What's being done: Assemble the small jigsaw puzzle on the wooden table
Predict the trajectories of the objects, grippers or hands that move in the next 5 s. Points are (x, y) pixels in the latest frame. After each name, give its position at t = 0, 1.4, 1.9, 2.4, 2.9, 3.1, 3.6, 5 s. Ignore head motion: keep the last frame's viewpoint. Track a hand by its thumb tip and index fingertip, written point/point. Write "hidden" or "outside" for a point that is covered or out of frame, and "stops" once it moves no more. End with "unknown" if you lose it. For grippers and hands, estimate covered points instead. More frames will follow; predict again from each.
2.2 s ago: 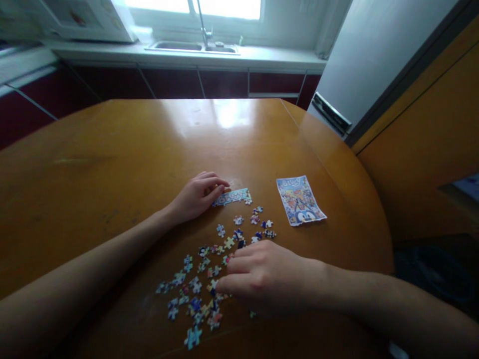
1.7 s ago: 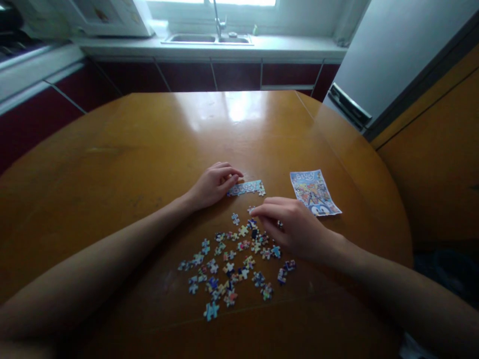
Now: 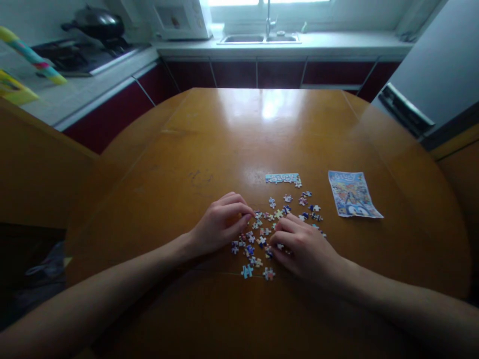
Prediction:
yellowish jigsaw piece: (257, 262) (257, 262) (261, 255) (270, 234) (259, 261) stops
right hand: (273, 247)/(272, 251) (273, 250)/(272, 257) (269, 256)/(266, 258) (276, 238)/(270, 240) (265, 261)/(262, 270) (268, 254)/(264, 261) (305, 197)/(301, 196) (315, 186)/(311, 186)

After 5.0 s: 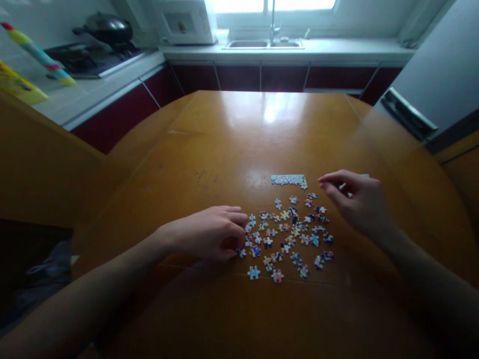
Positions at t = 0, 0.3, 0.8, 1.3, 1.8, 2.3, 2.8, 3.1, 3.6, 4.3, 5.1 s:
pale blue-white jigsaw piece: (278, 203) (278, 203) (278, 203) (278, 203) (278, 203) (278, 203) (278, 203) (278, 203) (278, 203) (292, 189) (300, 189)
left hand: (236, 251)/(241, 254) (248, 231)/(245, 235) (243, 192)/(246, 193) (242, 192)/(246, 192) (244, 195)/(247, 195) (247, 200)/(250, 199) (246, 199)/(250, 199) (247, 200)/(252, 199) (273, 204)/(279, 199) (290, 190)/(287, 191) (299, 195)/(299, 188)
right hand: (323, 187)/(319, 187) (339, 172)/(335, 173) (357, 161)/(351, 161) (356, 162)/(350, 161) (339, 177)/(335, 180) (332, 190)/(321, 191) (319, 198)/(315, 199) (323, 199)/(319, 200) (326, 195)/(319, 197) (309, 192)/(306, 191) (304, 189)/(302, 189)

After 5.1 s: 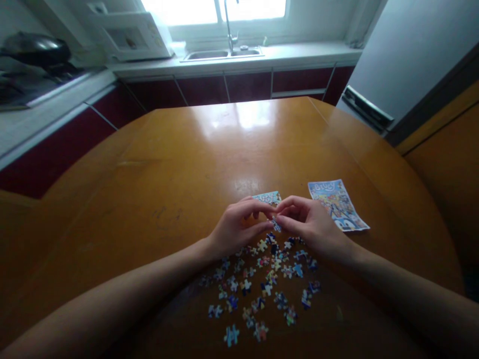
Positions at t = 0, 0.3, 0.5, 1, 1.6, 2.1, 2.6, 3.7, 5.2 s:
pale blue-white jigsaw piece: (273, 218) (272, 223) (275, 221) (273, 220) (274, 204) (273, 203) (273, 204) stops
left hand: (273, 225)/(273, 217) (274, 228)/(274, 222) (273, 226)/(272, 220) (275, 231)/(271, 218) (269, 210)/(272, 209) (270, 208)/(274, 207) (270, 209)/(274, 208) (252, 199)/(267, 200) (249, 195)/(261, 196)
right hand: (277, 220)/(276, 218) (279, 214)/(280, 213) (280, 214)/(281, 214) (275, 220)/(273, 213) (290, 201)/(284, 200) (288, 205)/(280, 204) stops

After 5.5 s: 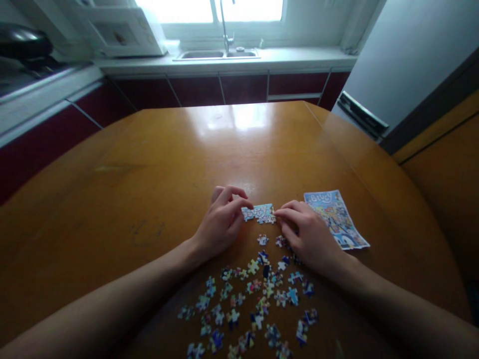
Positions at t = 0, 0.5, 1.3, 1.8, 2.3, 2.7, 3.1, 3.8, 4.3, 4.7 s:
left hand: (241, 207)/(252, 211) (240, 207)/(245, 204) (240, 207)/(246, 206) (238, 207)/(246, 206) (239, 208)/(249, 208) (241, 219)/(260, 221) (236, 211)/(253, 208) (230, 209)/(247, 202) stops
right hand: (283, 221)/(274, 221) (286, 228)/(276, 224) (279, 232)/(272, 224) (282, 231)/(273, 223) (282, 231)/(274, 225) (282, 231)/(272, 223) (285, 224)/(274, 220) (283, 227)/(274, 222) stops

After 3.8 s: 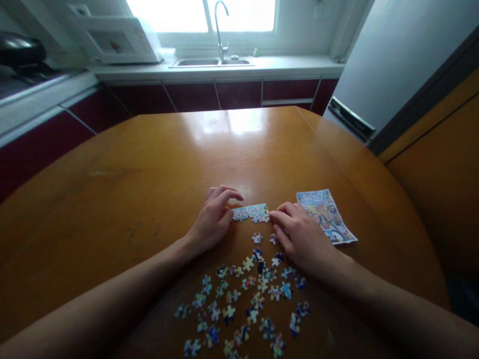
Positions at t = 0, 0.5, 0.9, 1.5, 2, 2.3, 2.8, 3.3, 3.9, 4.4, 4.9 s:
light blue-green jigsaw piece: (207, 280) (207, 280) (207, 280) (207, 280) (207, 280) (207, 280) (207, 280) (207, 280) (207, 280) (207, 275) (242, 231)
left hand: (225, 209)/(242, 202) (226, 209)/(242, 203) (226, 208)/(242, 203) (226, 209)/(242, 203) (227, 207)/(241, 203) (229, 206)/(240, 203) (231, 204)/(241, 204) (231, 205)/(240, 205) (227, 259)/(220, 257) (204, 282)/(201, 280) (240, 233)/(238, 232)
right hand: (277, 225)/(268, 221) (277, 225)/(269, 220) (276, 226)/(268, 221) (276, 225)/(268, 221) (287, 215)/(274, 212) (299, 201)/(290, 199) (294, 210)/(286, 211) (287, 224)/(277, 225) (285, 227)/(276, 229) (285, 219)/(280, 219) (283, 220)/(278, 220)

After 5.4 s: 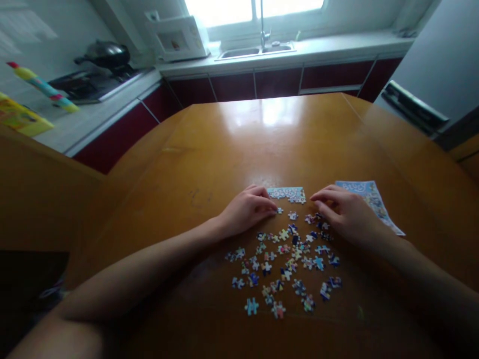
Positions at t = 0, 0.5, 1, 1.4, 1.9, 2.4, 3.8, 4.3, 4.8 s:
turquoise jigsaw piece: (251, 306) (251, 306) (254, 307) (253, 283) (284, 200) stops
left hand: (275, 212)/(277, 212) (264, 228)/(266, 226) (257, 327)/(256, 309) (252, 283)/(261, 282) (283, 203)/(289, 201) (286, 202)/(284, 197) (284, 200)/(285, 201) (281, 185)/(286, 194) (280, 177)/(286, 185)
right hand: (316, 203)/(311, 204) (317, 204)/(312, 205) (317, 204)/(312, 206) (318, 203)/(312, 204) (319, 199)/(312, 201) (310, 200)/(300, 195) (308, 202)/(298, 199) (307, 202)/(297, 198) (298, 205)/(293, 201)

